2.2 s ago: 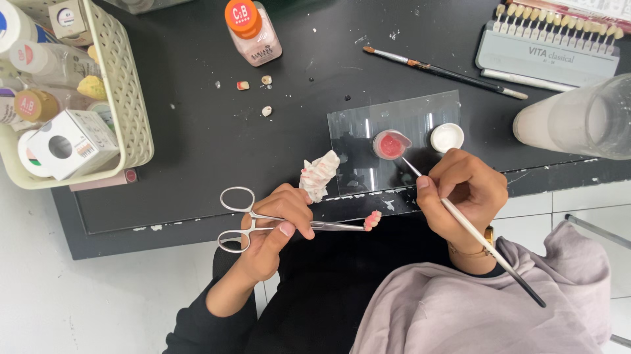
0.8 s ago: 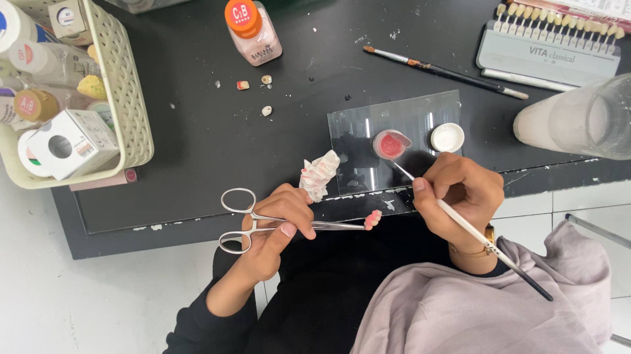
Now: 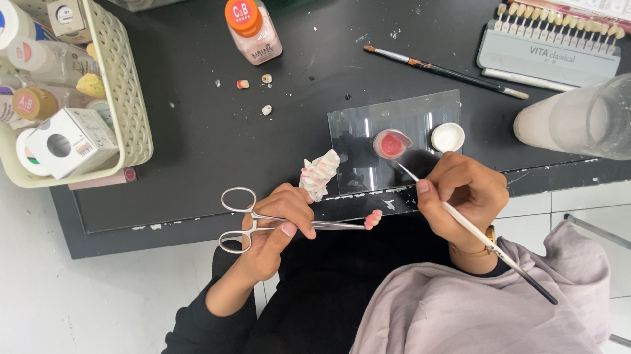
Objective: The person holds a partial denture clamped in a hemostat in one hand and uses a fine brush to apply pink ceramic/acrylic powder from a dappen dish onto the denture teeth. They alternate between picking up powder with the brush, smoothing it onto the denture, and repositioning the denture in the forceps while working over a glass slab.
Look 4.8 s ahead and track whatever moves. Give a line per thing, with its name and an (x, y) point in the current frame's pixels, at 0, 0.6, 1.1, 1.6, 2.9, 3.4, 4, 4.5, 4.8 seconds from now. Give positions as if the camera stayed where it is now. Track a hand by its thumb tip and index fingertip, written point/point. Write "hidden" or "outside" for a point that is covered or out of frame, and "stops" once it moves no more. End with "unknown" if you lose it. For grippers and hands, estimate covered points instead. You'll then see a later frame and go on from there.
steel hemostat forceps: (286, 223) (282, 222) (279, 220) (280, 216) (280, 209) (279, 210) (279, 208) (277, 204) (279, 201)
pink and white partial denture: (374, 219) (369, 218) (366, 216) (366, 212) (366, 205) (364, 205) (364, 203) (363, 198) (364, 196)
fine white-handled brush: (477, 233) (465, 229) (452, 217) (449, 212) (519, 176) (506, 171) (499, 201) (498, 173) (503, 156)
left hand: (293, 226)/(308, 234) (289, 224)/(304, 233) (286, 223)/(301, 231) (287, 218)/(301, 227) (286, 211)/(301, 220) (286, 211)/(301, 219) (286, 210)/(300, 217) (284, 206)/(298, 214) (287, 203)/(301, 211)
right hand: (420, 180)/(441, 193) (411, 175)/(430, 190) (401, 173)/(423, 184) (400, 164)/(422, 176) (482, 163)/(476, 149) (453, 160)/(440, 148) (427, 181)/(416, 166) (436, 164)/(427, 152) (435, 151)/(426, 142)

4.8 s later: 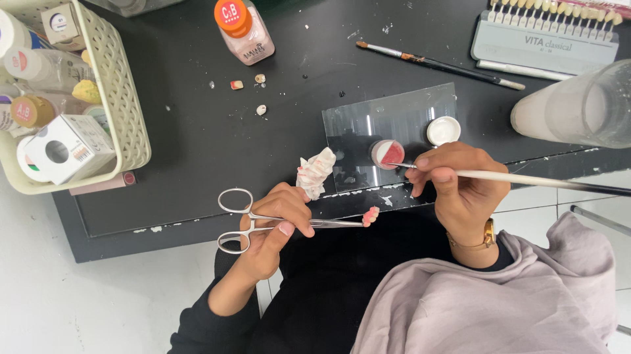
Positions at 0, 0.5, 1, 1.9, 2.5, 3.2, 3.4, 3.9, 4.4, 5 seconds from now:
steel hemostat forceps: (284, 222) (275, 221) (299, 234) (291, 243) (293, 241) stops
pink and white partial denture: (370, 216) (357, 214) (385, 226) (372, 238) stops
fine white-handled brush: (511, 178) (497, 175) (542, 189) (459, 270) (461, 267) (469, 267) (469, 268) (470, 264) (467, 260) (468, 259)
left hand: (291, 225)/(306, 231) (281, 223)/(296, 228) (307, 236)/(319, 242) (296, 247)/(307, 253) (299, 245)/(310, 251) stops
right hand: (441, 172)/(431, 161) (435, 168)/(425, 163) (461, 182)/(448, 176) (400, 212)/(424, 222) (404, 206)/(427, 219) (412, 204)/(433, 217) (412, 204)/(431, 217) (416, 198)/(435, 211) (414, 194)/(431, 204) (417, 196)/(434, 204)

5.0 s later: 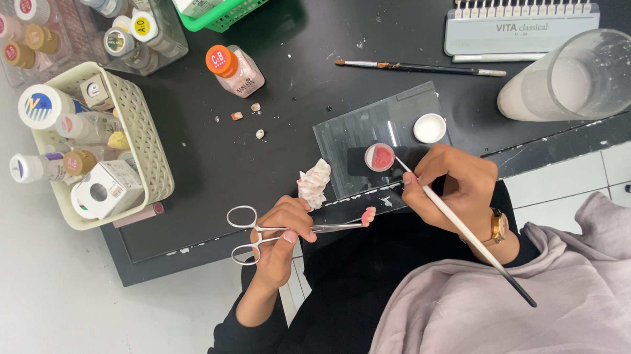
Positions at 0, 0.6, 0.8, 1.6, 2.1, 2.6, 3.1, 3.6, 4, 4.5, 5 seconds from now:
steel hemostat forceps: (290, 229) (288, 226) (288, 227) (292, 230) (297, 232) (303, 235) (305, 234) stops
pink and white partial denture: (368, 216) (366, 214) (367, 214) (370, 216) (375, 219) (381, 220) (382, 220) stops
fine white-handled brush: (465, 231) (459, 224) (454, 218) (462, 227) (523, 161) (472, 152) (450, 153) (457, 151) (525, 175) (503, 189) (497, 186)
small jar of pink paste: (380, 157) (380, 157) (380, 157) (380, 157) (380, 157) (391, 162) (391, 157) stops
left hand: (294, 231)/(309, 237) (293, 230)/(308, 236) (293, 229)/(309, 235) (297, 231)/(312, 238) (302, 234)/(317, 239) (308, 236)/(323, 240) (310, 236)/(324, 240) stops
right hand: (406, 175)/(423, 179) (400, 168)/(419, 175) (396, 166)/(414, 171) (401, 174)/(418, 175) (450, 160)/(431, 158) (390, 160)/(403, 157) (393, 164)/(404, 156) (385, 166)/(393, 159) (453, 175)/(436, 162) (430, 178)/(428, 164) (419, 177)/(422, 166)

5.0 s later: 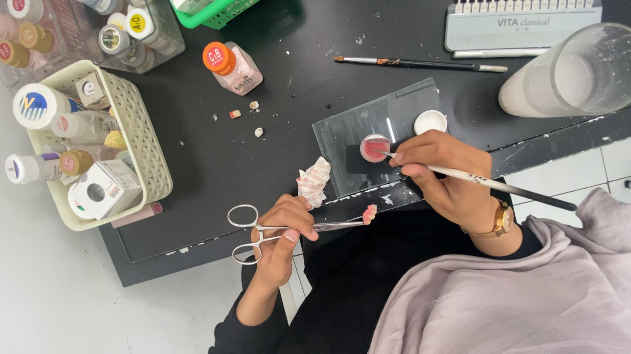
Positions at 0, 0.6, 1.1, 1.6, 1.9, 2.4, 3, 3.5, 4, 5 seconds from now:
fine white-handled brush: (477, 179) (486, 178) (485, 175) (487, 172) (478, 173) (479, 176) (483, 175) (487, 175) (489, 172) (507, 153)
right hand: (400, 171)/(404, 159) (406, 167)/(406, 159) (404, 168)/(405, 160) (406, 164)/(406, 158) (401, 165)/(402, 158) (402, 166)/(402, 159) (403, 165)/(405, 159) (405, 165)/(407, 157) (407, 162)/(406, 157) (449, 146)/(432, 150)

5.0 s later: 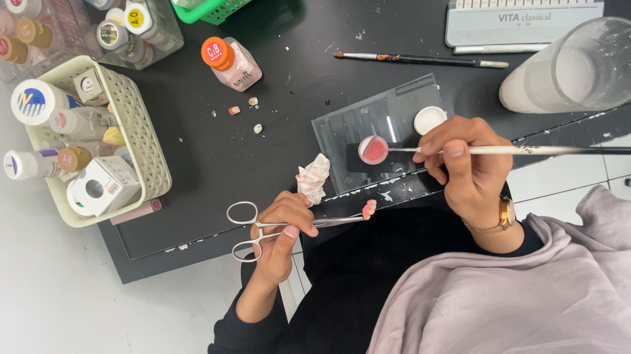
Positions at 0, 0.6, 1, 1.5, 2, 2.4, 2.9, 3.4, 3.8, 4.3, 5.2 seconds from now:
pink and white partial denture: (369, 209) (368, 210) (368, 208) (369, 208) (371, 223) (365, 233) (361, 229) (359, 228) stops
fine white-handled brush: (509, 150) (508, 150) (508, 151) (514, 149) (525, 146) (441, 204) (480, 178) (515, 158) (498, 163) (515, 137) (504, 135)
left hand: (296, 226)/(311, 233) (295, 227)/(310, 232) (295, 227)/(310, 232) (297, 226)/(312, 231) (292, 229)/(312, 234) (260, 222)/(305, 237) (255, 216)/(301, 228) (255, 212)/(300, 224) stops
right hand: (449, 144)/(432, 148) (460, 139)/(443, 143) (453, 139)/(439, 144) (465, 135)/(449, 140) (469, 134)/(446, 137) (396, 183)/(404, 176) (405, 177)/(413, 169) (432, 146)/(436, 138) (418, 145)/(423, 140) (433, 131)/(436, 128) (421, 122)/(445, 123)

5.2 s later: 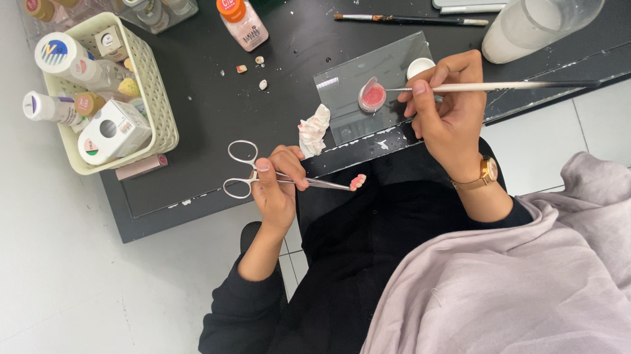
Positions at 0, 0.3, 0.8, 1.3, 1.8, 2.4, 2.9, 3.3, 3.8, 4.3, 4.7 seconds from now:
pink and white partial denture: (358, 182) (358, 182) (358, 181) (357, 178) (355, 161) stops
fine white-handled brush: (492, 87) (493, 86) (494, 88) (464, 124) (445, 161) (445, 166) stops
right hand: (417, 80)/(439, 81) (419, 82)/(439, 84) (419, 86)/(439, 88) (404, 134)/(422, 124) (388, 171)/(408, 161) (386, 174)/(406, 168) (386, 176)/(404, 168) (386, 176)/(405, 170) (385, 175)/(404, 169) stops

